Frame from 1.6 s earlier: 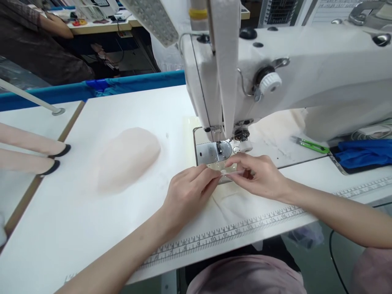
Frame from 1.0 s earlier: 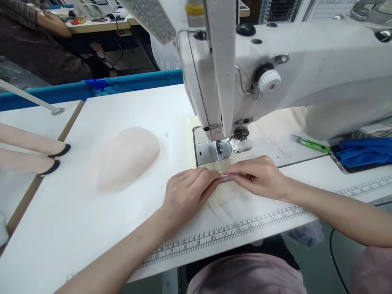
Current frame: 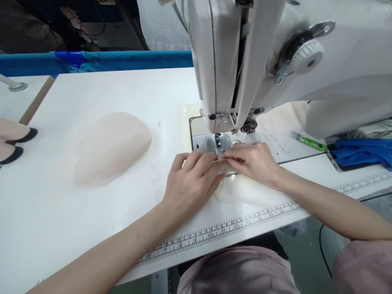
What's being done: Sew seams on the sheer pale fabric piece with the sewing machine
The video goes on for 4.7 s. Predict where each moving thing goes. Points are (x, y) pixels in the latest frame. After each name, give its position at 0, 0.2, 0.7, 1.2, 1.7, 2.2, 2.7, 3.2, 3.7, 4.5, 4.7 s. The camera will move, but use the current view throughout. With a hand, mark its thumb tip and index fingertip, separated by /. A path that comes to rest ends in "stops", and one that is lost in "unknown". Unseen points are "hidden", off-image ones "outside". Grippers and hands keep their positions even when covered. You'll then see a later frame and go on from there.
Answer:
sheer pale fabric piece: (225, 173) (227, 169) (224, 162) (223, 160) (223, 158) (225, 157) (226, 157) (224, 157) (221, 155) (221, 150) (220, 151)
left hand: (220, 171)/(223, 165) (217, 175)/(226, 169) (218, 170)/(226, 159) (219, 168)/(227, 156) (219, 166)/(224, 155) (218, 165)/(222, 155) (217, 152)/(224, 153) (216, 159)/(224, 159) (218, 175)/(226, 161) (216, 165)/(224, 153) (215, 168)/(225, 157)
right hand: (226, 157)/(223, 160) (230, 151)/(228, 154) (228, 157)/(228, 150) (228, 153)/(226, 145) (229, 152)/(227, 142) (231, 170)/(230, 161) (228, 167)/(226, 151) (231, 159)/(227, 159) (234, 161)/(227, 166) (229, 156)/(223, 154) (227, 162)/(222, 154)

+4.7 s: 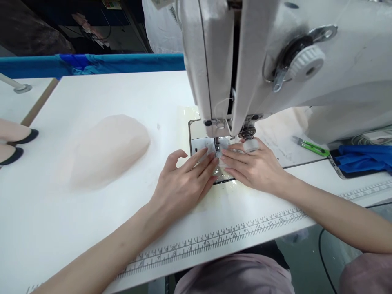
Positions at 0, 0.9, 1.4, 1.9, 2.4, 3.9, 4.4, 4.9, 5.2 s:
sheer pale fabric piece: (219, 155) (218, 153) (216, 150) (210, 150) (216, 151) (214, 150) (212, 152) (213, 160) (214, 155)
left hand: (213, 173)/(224, 162) (213, 167)/(219, 156) (210, 163)/(210, 150) (191, 152)/(193, 140) (218, 172)/(220, 156) (217, 175)/(223, 160) (212, 177)/(221, 168) (217, 165)/(219, 152) (222, 152)/(217, 151)
right hand: (226, 167)/(221, 159) (227, 161)/(222, 154) (231, 153)/(231, 148) (244, 160)/(227, 164) (238, 165)/(223, 168) (239, 160)/(221, 158) (238, 163)/(221, 163) (227, 152)/(221, 152) (226, 148)/(223, 149)

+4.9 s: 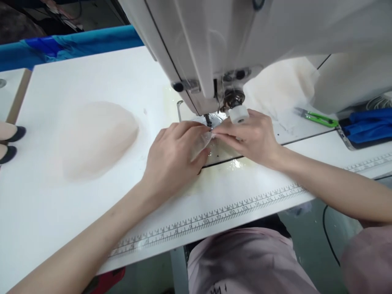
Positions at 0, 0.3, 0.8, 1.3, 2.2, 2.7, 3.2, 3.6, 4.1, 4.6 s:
sheer pale fabric piece: (204, 140) (205, 136) (203, 137) (206, 133) (204, 131) (203, 132) (202, 130) (200, 127) (198, 121) (186, 139)
left hand: (209, 146)/(210, 131) (214, 131)/(209, 131) (209, 131)/(212, 131) (205, 158)/(214, 144) (204, 156)/(217, 141) (203, 155)/(216, 143) (208, 160)/(214, 146) (208, 154)/(213, 138) (206, 144)/(209, 126) (177, 149)/(185, 155)
right hand: (217, 130)/(213, 132) (217, 126)/(215, 128) (215, 127)/(215, 130) (221, 151)/(215, 146) (221, 149)/(216, 145) (226, 140)/(213, 139) (235, 138)/(216, 141) (231, 135)/(214, 137) (232, 134)/(217, 133) (220, 153)/(197, 134)

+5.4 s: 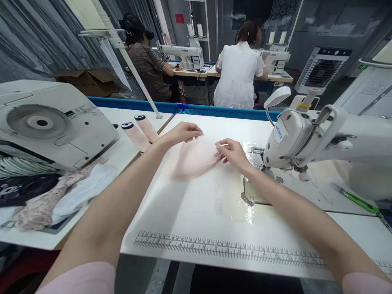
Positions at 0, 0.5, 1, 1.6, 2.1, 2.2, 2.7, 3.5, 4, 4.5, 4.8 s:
sheer pale fabric piece: hidden hidden (318, 179) (349, 198) (291, 238) (281, 230) (267, 217) (273, 204) (272, 204) (276, 199) (274, 199)
right hand: (217, 147)/(215, 147) (225, 160)/(221, 152) (324, 190)/(315, 183) (345, 207)/(340, 203) (302, 199)/(306, 216) (292, 194)/(294, 211) (271, 214)/(272, 219) (289, 202)/(283, 192) (274, 193)/(270, 195) (277, 189)/(275, 185) (278, 191)/(275, 186)

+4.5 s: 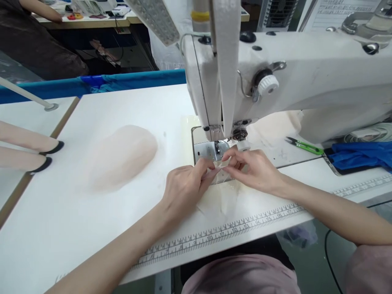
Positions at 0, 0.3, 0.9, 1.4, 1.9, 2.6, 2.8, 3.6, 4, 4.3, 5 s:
sheer pale fabric piece: (224, 181) (221, 182) (223, 185) (222, 187) (219, 195) (225, 177) (225, 174) (224, 167) (223, 165) (222, 164) (224, 171)
left hand: (215, 169)/(210, 171) (215, 172)/(210, 175) (215, 171)/(211, 175) (218, 177)/(214, 177) (219, 182)/(220, 185) (217, 178)/(221, 168) (218, 177)/(222, 165) (218, 169)/(222, 157) (217, 169)/(221, 158) (216, 167)/(222, 157) (205, 175)/(213, 183)
right hand: (225, 169)/(223, 165) (225, 172)/(221, 167) (227, 173)/(222, 170) (227, 172)/(220, 175) (230, 187)/(229, 195) (221, 157)/(223, 162) (226, 156)/(225, 157) (227, 158)/(223, 152) (227, 156)/(224, 151) (229, 155)/(226, 151) (235, 171)/(233, 173)

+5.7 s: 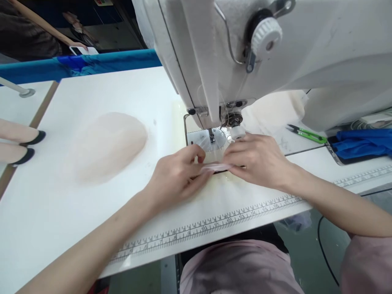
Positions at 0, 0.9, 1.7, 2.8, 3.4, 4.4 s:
sheer pale fabric piece: (214, 163) (215, 154) (211, 147) (210, 145) stops
left hand: (211, 170)/(207, 176) (210, 168)/(217, 159) (200, 155)/(209, 149) (205, 163)/(218, 155) (205, 155)/(215, 147) (204, 152)/(213, 146)
right hand: (227, 159)/(226, 165) (226, 153)/(224, 159) (222, 144)/(218, 148) (222, 152)/(220, 158) (224, 145)/(219, 149) (221, 148)/(220, 147)

